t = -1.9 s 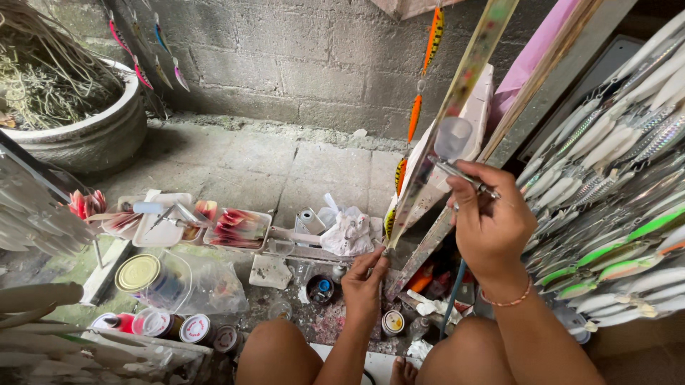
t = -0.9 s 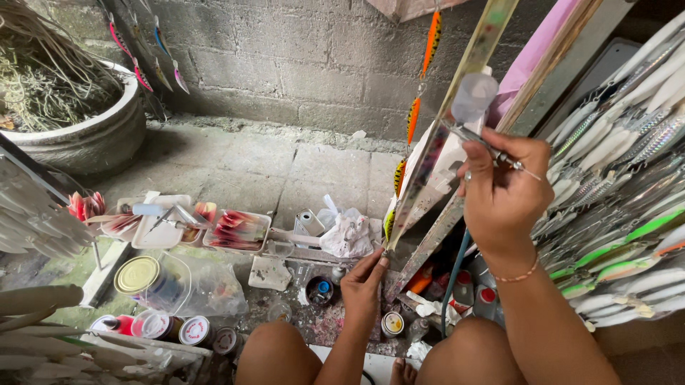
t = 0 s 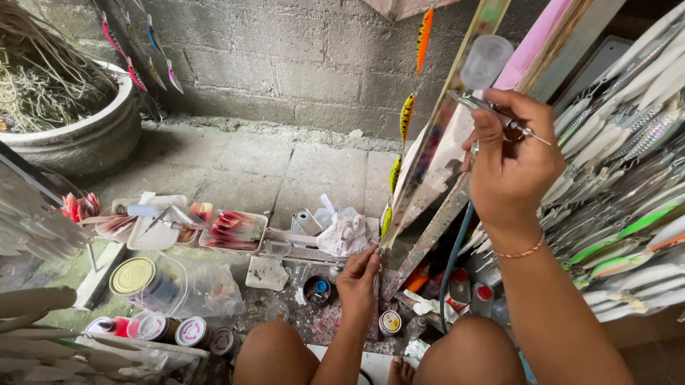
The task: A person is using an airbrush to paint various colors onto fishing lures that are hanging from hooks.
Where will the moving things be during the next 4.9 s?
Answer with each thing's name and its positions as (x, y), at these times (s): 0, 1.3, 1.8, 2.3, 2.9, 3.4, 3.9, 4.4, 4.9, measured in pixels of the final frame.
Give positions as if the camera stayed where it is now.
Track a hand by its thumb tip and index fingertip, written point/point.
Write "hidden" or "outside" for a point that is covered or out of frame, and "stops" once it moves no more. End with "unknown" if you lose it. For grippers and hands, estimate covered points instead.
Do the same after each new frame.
silver airbrush with plastic cup: (484, 107) (509, 11) (496, 37) (495, 19) (486, 68) (472, 89) (479, 76) (491, 56) outside
left hand: (379, 263)/(376, 251) (368, 253)/(361, 242) (366, 252)/(359, 241) (365, 250)/(363, 239) (370, 254)/(363, 243) stops
right hand: (485, 119)/(492, 107) (508, 16)/(518, 9) (502, 44)/(514, 40) (488, 21)/(508, 23) (489, 81)/(505, 74) (474, 100)/(482, 90) (481, 92)/(501, 84) (495, 68)/(512, 62) (502, 4)/outside

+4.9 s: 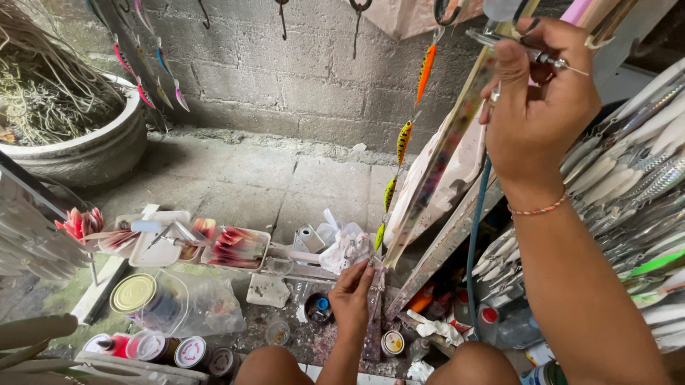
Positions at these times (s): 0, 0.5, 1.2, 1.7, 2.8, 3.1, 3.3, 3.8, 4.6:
silver airbrush with plastic cup: (510, 45) (517, 42) (498, 89) (506, 70) (507, 74) (483, 131) (496, 104) (481, 127) (516, 66)
right hand: (513, 54)/(520, 41) (519, 47)/(537, 49) (504, 100)/(517, 95) (512, 78)/(523, 68) (514, 80)/(534, 80) (486, 143)/(504, 137) (500, 118)/(519, 111) (484, 140)/(505, 132) (523, 77)/(529, 67)

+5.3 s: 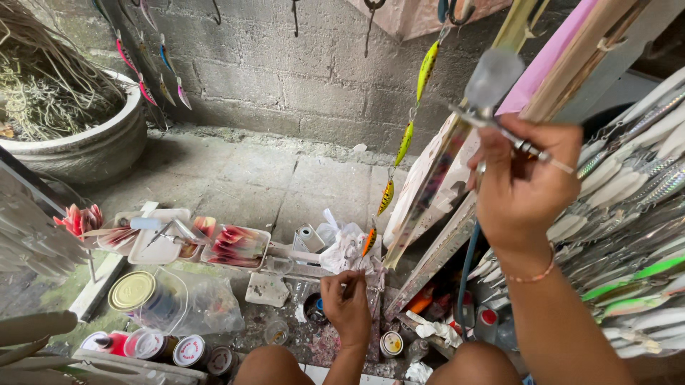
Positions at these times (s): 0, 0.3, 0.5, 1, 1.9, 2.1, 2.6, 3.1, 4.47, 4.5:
silver airbrush with plastic cup: (490, 125) (435, 205) (388, 228) (376, 237) (357, 251) (357, 251) (357, 251) (357, 251) hidden hidden
chain of yellow and orange lures: (394, 170) (389, 171) (389, 173) (395, 175) (395, 171) (393, 167) (395, 165) (402, 172) (345, 354) (333, 367)
black needle-nose pliers: hidden hidden hidden hidden hidden hidden (500, 61) (475, 60) (466, 221) (455, 222)
small wire hook tool: (347, 284) (339, 290) (340, 288) (354, 282) (353, 283) (355, 276) (364, 277) (369, 278) (305, 383) outside
left hand: (365, 281)/(360, 281) (352, 284)/(345, 285) (351, 289)/(339, 284) (350, 294)/(358, 291) (354, 297)/(358, 292) (356, 294)/(355, 286) (367, 292)/(361, 282) (373, 296)/(367, 286) (330, 382)/(322, 374) outside/(314, 384)
right hand: (496, 143)/(514, 140) (432, 221)/(445, 216) (384, 241)/(391, 238) (353, 252)/(357, 249) (348, 361)/(353, 365) (358, 327)/(363, 334) (498, 75)/(507, 112) (471, 72)/(487, 108) (473, 242)/(482, 232) (465, 249)/(474, 237)

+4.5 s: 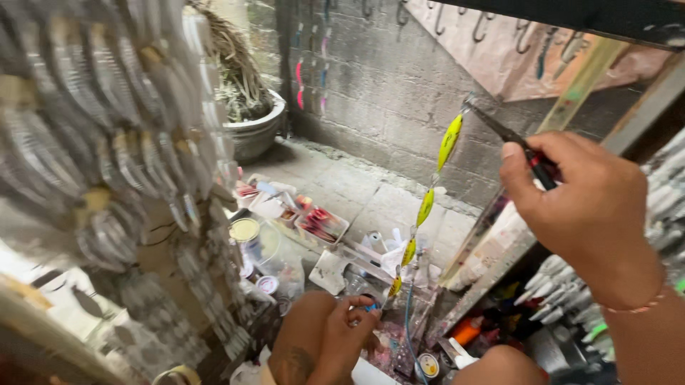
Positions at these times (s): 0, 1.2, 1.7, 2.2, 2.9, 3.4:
chain of yellow and orange lures: (418, 221) outside outside outside outside outside
black needle-nose pliers: (514, 141) outside outside outside outside outside
small wire hook tool: (359, 312) hidden hidden hidden outside outside
right hand: (516, 153)/(524, 157) outside/(47, 361) outside outside outside outside

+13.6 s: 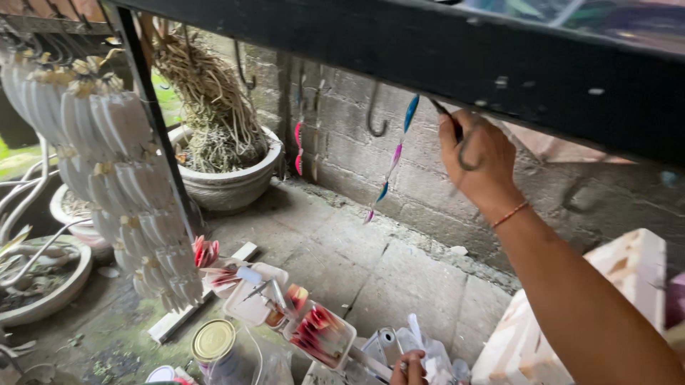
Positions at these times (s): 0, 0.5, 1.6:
black needle-nose pliers: (447, 118) (618, 255) outside
small wire hook tool: (402, 359) (383, 371) (385, 379)
chain of blue and pink lures: (391, 171) (519, 323) (611, 342)
left hand: (414, 358)/(425, 357) (392, 374)/(399, 370) (392, 379)/(402, 375)
right hand: (445, 123)/(450, 139) (617, 273)/(620, 302) outside

